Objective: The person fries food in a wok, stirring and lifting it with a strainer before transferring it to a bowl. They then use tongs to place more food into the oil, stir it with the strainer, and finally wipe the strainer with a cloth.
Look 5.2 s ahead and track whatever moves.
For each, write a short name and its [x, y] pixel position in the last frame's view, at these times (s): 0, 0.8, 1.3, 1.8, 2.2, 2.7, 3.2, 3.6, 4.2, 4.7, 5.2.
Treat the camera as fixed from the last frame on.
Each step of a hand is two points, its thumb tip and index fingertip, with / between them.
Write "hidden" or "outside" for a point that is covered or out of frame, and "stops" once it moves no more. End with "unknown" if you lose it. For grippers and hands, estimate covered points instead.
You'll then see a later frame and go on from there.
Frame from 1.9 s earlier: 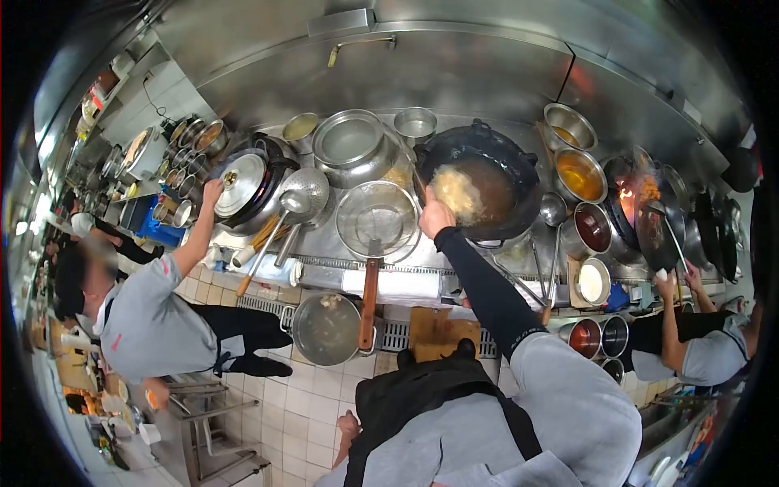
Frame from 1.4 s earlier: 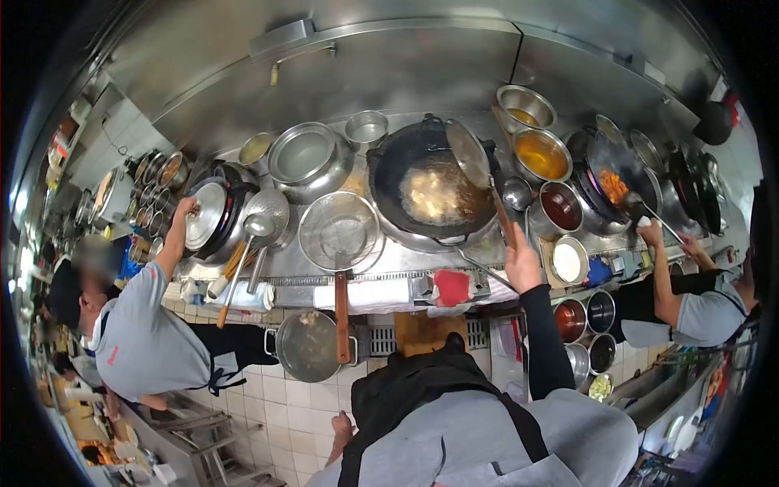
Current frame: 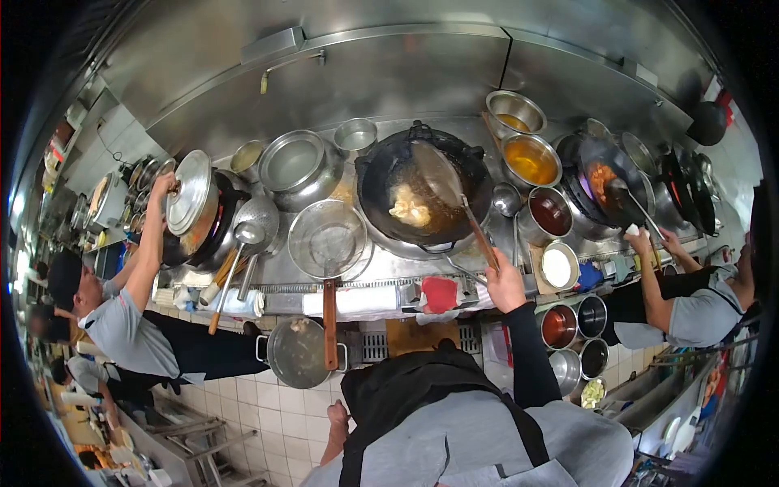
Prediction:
fine mesh strainer with light wooden handle: [438, 174] [401, 194] [448, 173] [447, 203] [412, 195] [340, 216] [335, 167] [326, 230] [322, 225] [421, 235] [569, 464]
large strainer with dark wooden handle: [327, 240] [327, 240] [327, 240] [327, 240] [327, 240] [326, 240] [325, 243] [322, 242] [307, 239] [324, 232] [324, 232]
left hand: [342, 400]/[343, 404] [347, 406]/[348, 412] [346, 405]/[348, 409] [346, 405]/[348, 411] [326, 405]/[341, 406] [318, 328]/[327, 327] [308, 327]/[317, 331] [305, 323]/[309, 326] [292, 325]/[298, 331] [321, 307]/[322, 311] [472, 402]/[469, 400]
right hand: [489, 269]/[495, 250] [469, 269]/[468, 252] [518, 262]/[519, 242] [501, 269]/[500, 269] [481, 261]/[475, 256] [403, 291]/[404, 270] [364, 237]/[362, 217] [375, 307]/[372, 286] [361, 319]/[357, 307] [452, 409]/[454, 385] outside

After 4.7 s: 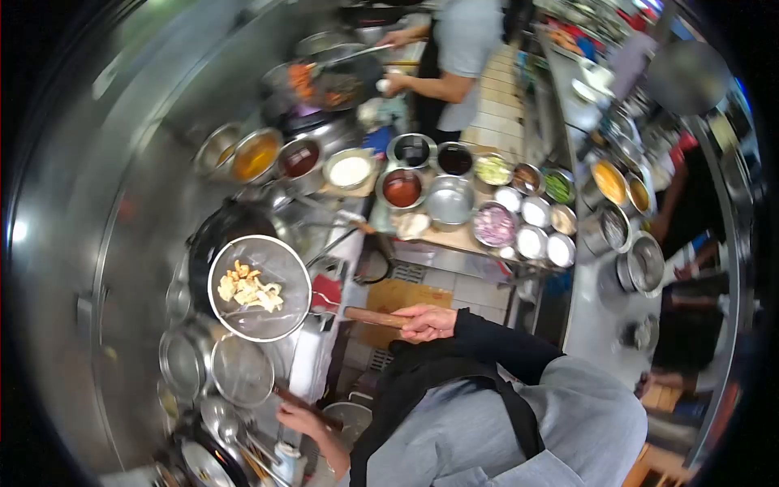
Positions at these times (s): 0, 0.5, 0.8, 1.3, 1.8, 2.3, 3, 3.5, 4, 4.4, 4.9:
fine mesh strainer with light wooden handle: [259, 289] [557, 210] [654, 251] [670, 294] [646, 334] [637, 327] [279, 294] [248, 365] stops
small steel bowl of floured food: [640, 332] [640, 332] [640, 332] [640, 332] [640, 332] [588, 314] [298, 398] [276, 418] [280, 359] [276, 349] [246, 334]
metal tongs: [331, 246] [331, 246] [331, 246] [331, 246] [331, 246] [331, 246] [331, 246] [331, 246] [331, 246] [311, 264] [279, 237]
left hand: [284, 400]/[290, 401] [431, 300]/[430, 302] [494, 295]/[492, 298] [540, 306]/[536, 307] [591, 339]/[586, 337] [581, 320]/[578, 319] [311, 419]/[311, 421] [292, 441]/[295, 446] [289, 381]/[290, 386] [285, 366]/[288, 370] [254, 356]/[259, 361]
right hand: [406, 328]/[387, 318] [585, 343]/[581, 326] [623, 353]/[635, 344] [627, 381]/[643, 375] [631, 403]/[647, 390] [599, 426]/[598, 414] [423, 330]/[404, 323] [308, 375]/[317, 378] [341, 238]/[331, 224] [326, 263]/[335, 244] [309, 223]/[302, 217]

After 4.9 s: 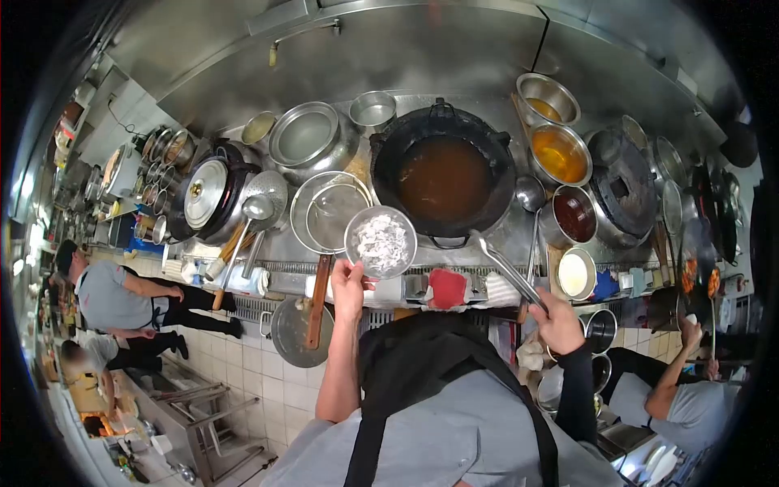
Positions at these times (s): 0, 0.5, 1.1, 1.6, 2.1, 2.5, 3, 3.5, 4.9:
small steel bowl of floured food: [380, 241] [371, 248] [396, 239] [380, 239] [370, 246] [379, 218] [362, 240] [356, 236] [352, 226]
metal tongs: [509, 270] [452, 237] [488, 159] [459, 179] [447, 216] [462, 191] [436, 204] [453, 150] [438, 189]
left hand: [358, 261]/[355, 267] [366, 255]/[362, 262] [372, 255]/[368, 260] [361, 253]/[357, 261] [367, 241]/[362, 247] [386, 211]/[380, 216] [386, 218]/[378, 225] [375, 224]/[369, 229] [362, 228]/[357, 233]
right hand: [532, 307]/[535, 290] [488, 260]/[482, 233] [525, 175]/[517, 157] [492, 191]/[488, 176] [497, 231]/[485, 207] [516, 220]/[504, 189] [483, 219]/[476, 198] [525, 189]/[515, 152] [491, 206]/[477, 179]

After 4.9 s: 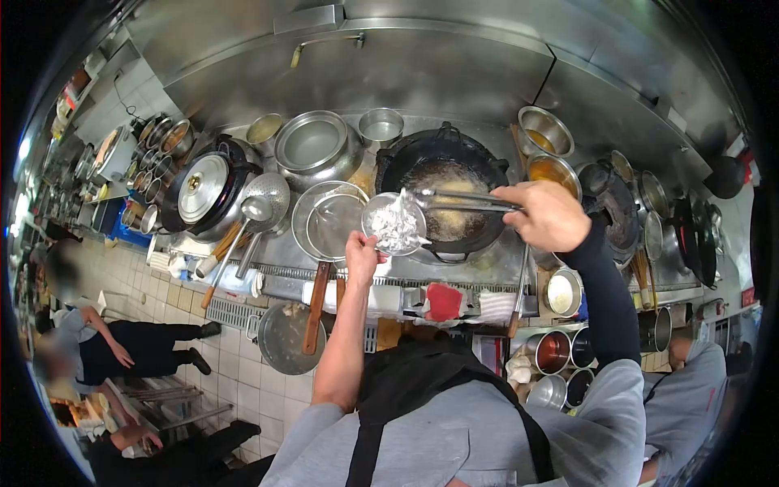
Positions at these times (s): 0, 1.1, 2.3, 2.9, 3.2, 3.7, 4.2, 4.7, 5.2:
small steel bowl of floured food: [393, 224] [387, 218] [385, 212] [402, 213] [414, 204] [412, 213] [409, 219] [396, 223] [385, 221]
metal tongs: [469, 200] [429, 232] [454, 187] [479, 192] [467, 188] [459, 215] [521, 142] [532, 100] [479, 126]
left hand: [373, 235]/[369, 240] [368, 233]/[363, 240] [365, 226]/[361, 234] [382, 224]/[377, 229] [393, 215]/[387, 220] [393, 221]/[387, 225] [391, 227]/[386, 230] [380, 232]/[373, 236] [365, 234]/[361, 240]
right hand: [514, 218]/[503, 195] [473, 240]/[467, 226] [496, 205]/[489, 185] [522, 208]/[510, 185] [502, 205]/[499, 189] [502, 227]/[496, 213] [568, 173]/[559, 148] [579, 136]/[573, 110] [511, 147]/[509, 131]

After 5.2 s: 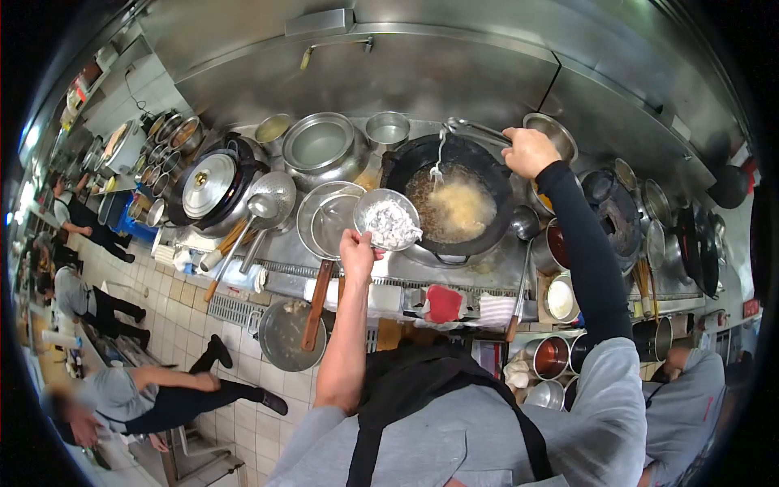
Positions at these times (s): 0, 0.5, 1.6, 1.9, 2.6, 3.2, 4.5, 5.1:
metal tongs: [481, 129] [447, 214] [452, 184] [455, 201] [459, 197] [489, 165] [466, 181] [451, 187]
right hand: [511, 150]/[509, 134] [488, 217]/[484, 209] [490, 196]/[485, 182] [496, 208]/[492, 198] [491, 211]/[491, 204] [529, 186]/[521, 168] [506, 200]/[499, 182] [493, 207]/[485, 185]

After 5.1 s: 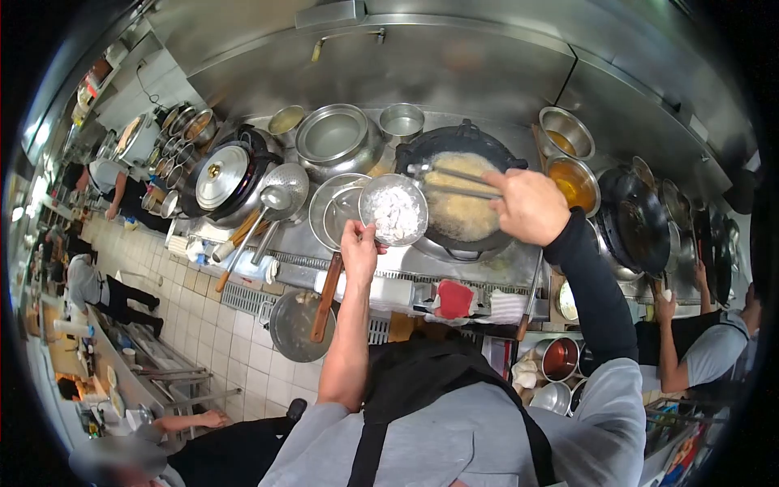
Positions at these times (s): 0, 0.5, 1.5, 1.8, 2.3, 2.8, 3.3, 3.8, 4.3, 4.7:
small steel bowl of floured food: [393, 211] [396, 218] [397, 219] [386, 212] [413, 217] [386, 223] [416, 218] [403, 224] stops
metal tongs: [460, 183] [469, 188] [480, 201] [493, 179] [449, 221] [485, 202] [447, 226] [491, 187] [489, 209] [486, 205]
left hand: [372, 223]/[368, 231] [377, 229]/[373, 234] [377, 230]/[373, 235] [367, 228]/[364, 234] [385, 229]/[380, 236] [365, 236]/[362, 243] [391, 229]/[385, 235] [381, 235]/[376, 241] stops
right hand: [503, 205]/[496, 182] [510, 209]/[501, 188] [519, 218]/[514, 205] [527, 209]/[527, 189] [489, 239]/[485, 217] [520, 221]/[518, 210] [487, 245]/[480, 226] [526, 213]/[523, 197] [527, 229]/[519, 214] [520, 230]/[519, 211]

